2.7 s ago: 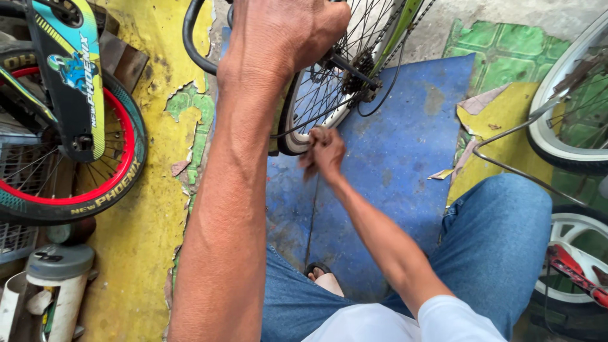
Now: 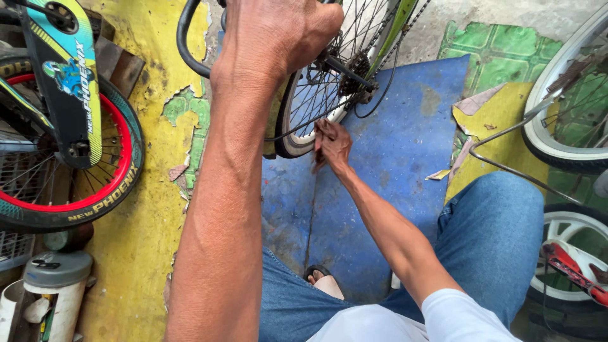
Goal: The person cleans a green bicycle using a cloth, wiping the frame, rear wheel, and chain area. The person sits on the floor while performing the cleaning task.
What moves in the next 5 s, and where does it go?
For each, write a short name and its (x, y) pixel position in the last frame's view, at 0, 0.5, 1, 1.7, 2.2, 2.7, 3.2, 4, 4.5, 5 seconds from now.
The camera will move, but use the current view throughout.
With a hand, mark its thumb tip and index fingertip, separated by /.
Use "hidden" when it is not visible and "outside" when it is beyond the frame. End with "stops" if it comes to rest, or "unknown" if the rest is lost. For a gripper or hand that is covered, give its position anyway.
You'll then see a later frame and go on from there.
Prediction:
brown cleaning cloth: (321, 143) (303, 150) (317, 143) (299, 166) (320, 135) (299, 150) (317, 144) (298, 163) (318, 138) (298, 153)
right hand: (319, 122)/(325, 113) (300, 132)/(302, 127) (315, 132)/(312, 131) (304, 140)/(306, 138) (317, 125)/(320, 126) (298, 130)/(301, 123) (313, 126)/(318, 123) (298, 140)/(307, 127) (313, 123)/(319, 119) (300, 139)/(303, 128)

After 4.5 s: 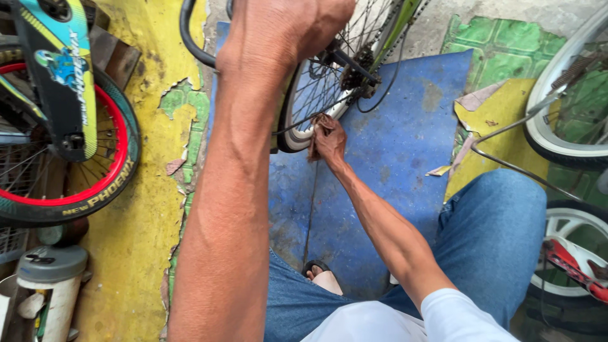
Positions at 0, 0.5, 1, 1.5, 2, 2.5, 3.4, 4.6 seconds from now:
brown cleaning cloth: (319, 132) (298, 147) (297, 154) (298, 159) (317, 132) (297, 147) (311, 141) (309, 141)
right hand: (314, 117)/(320, 113) (301, 133)/(304, 121) (299, 138)/(305, 128) (304, 129)/(309, 131) (314, 125)/(314, 122) (300, 127)/(305, 118) (309, 125)/(311, 123) (307, 126)/(308, 120)

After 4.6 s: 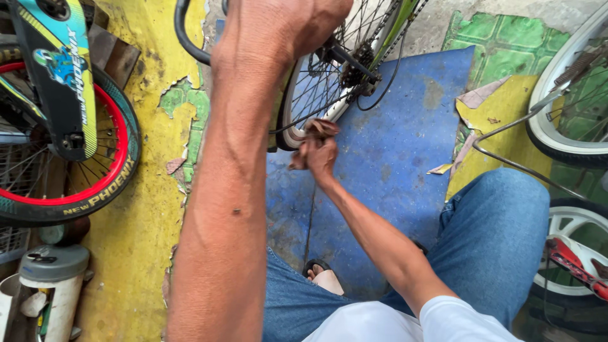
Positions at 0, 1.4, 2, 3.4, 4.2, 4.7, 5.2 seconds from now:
brown cleaning cloth: (312, 141) (301, 142) (307, 146) (324, 128) (314, 127) (325, 118) (308, 132)
left hand: (320, 24)/(315, 10) (321, 23)/(317, 8) (319, 26)/(315, 10) (314, 31)/(311, 12) (333, 26)/(331, 5) (330, 24)/(327, 2) (335, 25)/(332, 4)
right hand: (310, 126)/(312, 119) (302, 131)/(305, 118) (309, 131)/(308, 121) (318, 114)/(324, 112) (319, 105)/(321, 104) (325, 97)/(326, 109) (306, 119)/(303, 117)

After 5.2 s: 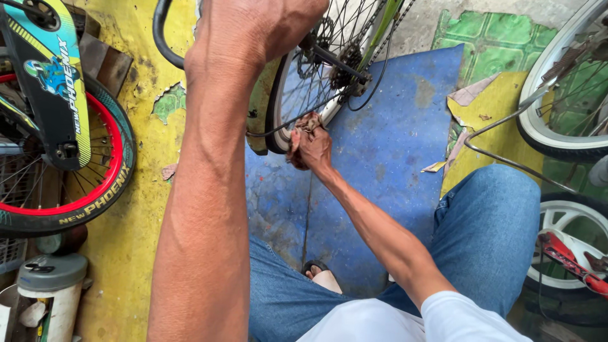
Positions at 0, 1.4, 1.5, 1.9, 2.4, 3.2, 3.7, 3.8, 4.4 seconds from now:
brown cleaning cloth: (303, 135) (308, 127) (309, 126) (321, 116) (303, 128) (305, 127) (305, 125) (302, 127) (310, 108)
left hand: (324, 30)/(321, 9) (325, 35)/(323, 11) (323, 37)/(321, 12) (324, 40)/(321, 16) (328, 36)/(325, 12) (328, 36)/(325, 8) (323, 47)/(321, 21) (325, 46)/(323, 21) outside
right hand: (300, 122)/(297, 120) (301, 121)/(303, 119) (300, 125)/(300, 126) (318, 101)/(324, 113) (297, 115)/(295, 117) (306, 116)/(305, 114) (298, 116)/(298, 118) (296, 118)/(296, 123) (309, 89)/(316, 96)

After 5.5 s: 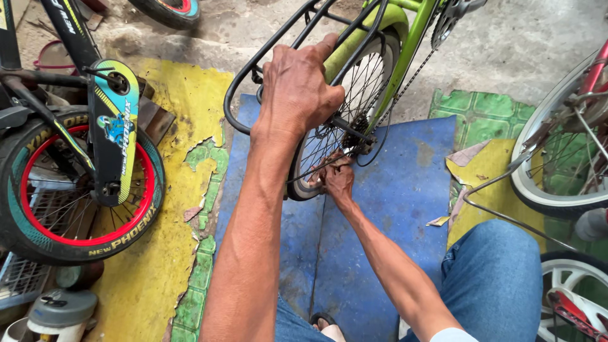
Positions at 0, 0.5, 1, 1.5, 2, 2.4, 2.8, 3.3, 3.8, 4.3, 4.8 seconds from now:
brown cleaning cloth: (332, 164) (323, 178) (329, 173) (323, 176) (318, 186) (314, 194) (339, 173) hidden hidden hidden (312, 184)
left hand: (327, 89)/(334, 36) (327, 85)/(334, 31) (327, 154)/(308, 141) (312, 131)/(280, 119) (344, 108)/(349, 113) (336, 105)/(338, 114) (342, 113)/(345, 117) (341, 114)/(343, 114) (342, 113)/(342, 113) (342, 114)/(343, 114) (333, 100)/(333, 106)
right hand: (325, 155)/(325, 156) (320, 166)/(316, 168) (310, 170)/(311, 175) (320, 169)/(313, 169) (305, 170)/(311, 168) (301, 169)/(307, 173) (335, 155)/(336, 159) (311, 166)/(321, 166) (334, 158)/(334, 156) (328, 154)/(331, 152) (306, 164)/(307, 163)

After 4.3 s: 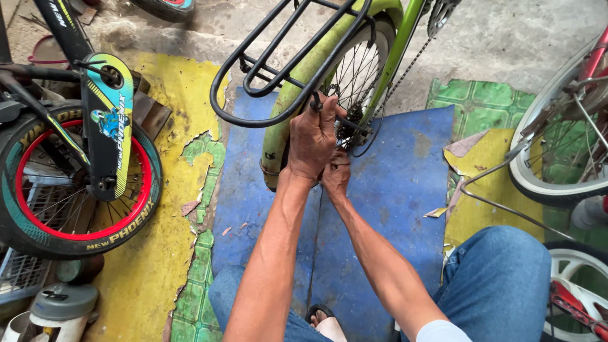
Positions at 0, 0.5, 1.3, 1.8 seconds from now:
brown cleaning cloth: hidden (308, 174) (339, 155) (338, 167)
left hand: (334, 101)/(335, 101) (323, 86)/(325, 94) (339, 100)/(336, 104) (336, 99)/(335, 96)
right hand: (323, 144)/(327, 143) (301, 154)/(302, 153) (320, 138)/(331, 140) (337, 146)/(340, 147)

